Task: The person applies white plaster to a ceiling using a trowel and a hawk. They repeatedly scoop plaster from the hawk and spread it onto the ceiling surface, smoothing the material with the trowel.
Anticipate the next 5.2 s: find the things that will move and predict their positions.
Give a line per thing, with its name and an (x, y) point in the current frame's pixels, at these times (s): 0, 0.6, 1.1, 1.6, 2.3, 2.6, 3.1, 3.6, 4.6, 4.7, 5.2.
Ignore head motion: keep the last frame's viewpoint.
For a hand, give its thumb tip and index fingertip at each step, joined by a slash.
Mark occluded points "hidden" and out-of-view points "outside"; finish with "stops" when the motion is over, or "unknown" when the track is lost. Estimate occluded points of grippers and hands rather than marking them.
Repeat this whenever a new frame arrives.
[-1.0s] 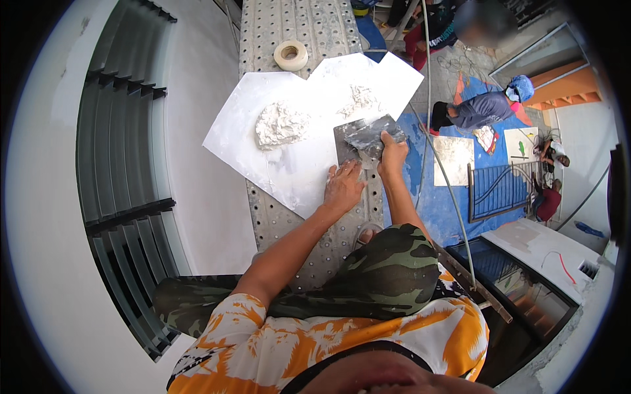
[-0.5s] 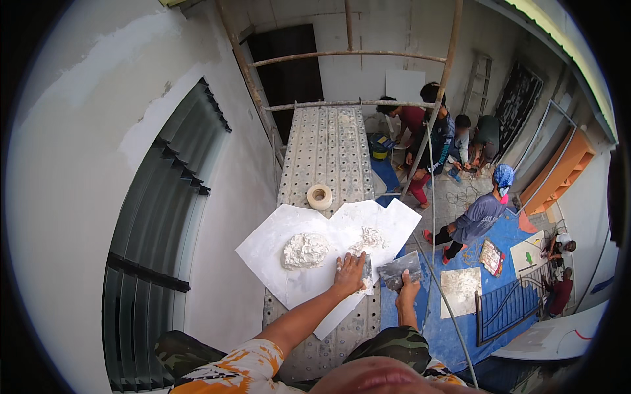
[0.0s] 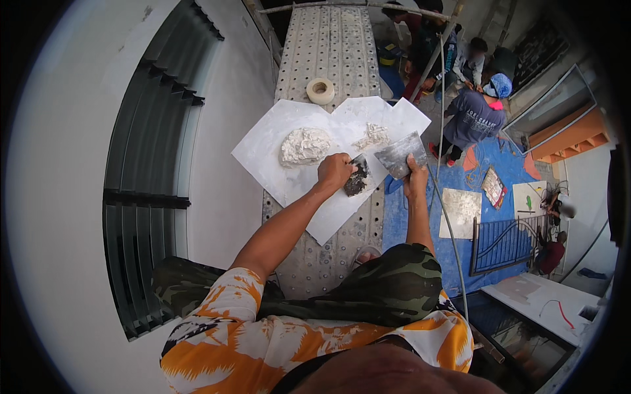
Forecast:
dark metal scraper blade: (356, 176) (356, 189) (358, 171) (358, 171) (358, 171) (358, 171) (368, 170) (333, 168) (356, 140) stops
grey metal scraper blade: (400, 156) (370, 181) (370, 169) (373, 173) (371, 170) (393, 148) (374, 126) (384, 127) (369, 137) (381, 125) (386, 126)
left hand: (354, 178)/(348, 176) (371, 223)/(365, 199) (371, 227)/(365, 199) (370, 227)/(364, 196) (371, 228)/(364, 196) (371, 226)/(364, 197) (365, 197)/(363, 187) (320, 185)/(320, 185) (352, 156)/(350, 154) stops
right hand: (409, 156)/(408, 153) (373, 183)/(375, 179) (372, 175)/(374, 171) (376, 173)/(378, 171) (371, 166)/(375, 162) (394, 147)/(398, 142) (377, 125)/(378, 119) (386, 121)/(386, 115) (373, 137)/(373, 136) (380, 132)/(380, 130) (387, 137)/(388, 135)

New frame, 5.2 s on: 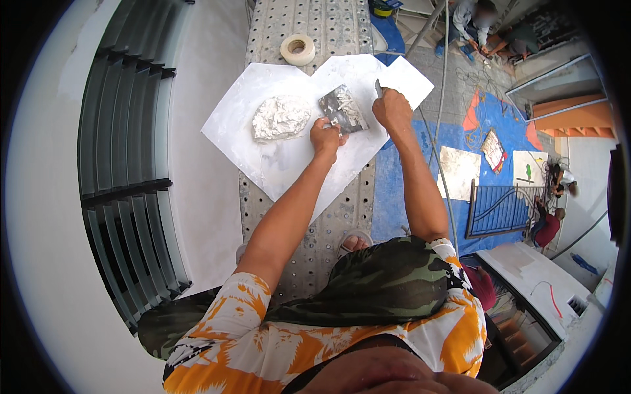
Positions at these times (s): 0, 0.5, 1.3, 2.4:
dark metal scraper blade: (343, 110) (342, 118) (335, 141) (316, 184)
grey metal scraper blade: (379, 91) (365, 96) (392, 131) (340, 189)
left hand: (337, 127)/(331, 120) (338, 134)/(333, 129) (325, 159)/(318, 152) (290, 190)/(287, 192)
right hand: (380, 104)/(381, 102) (364, 107)/(367, 105) (400, 135)/(402, 127) (393, 211)/(396, 208)

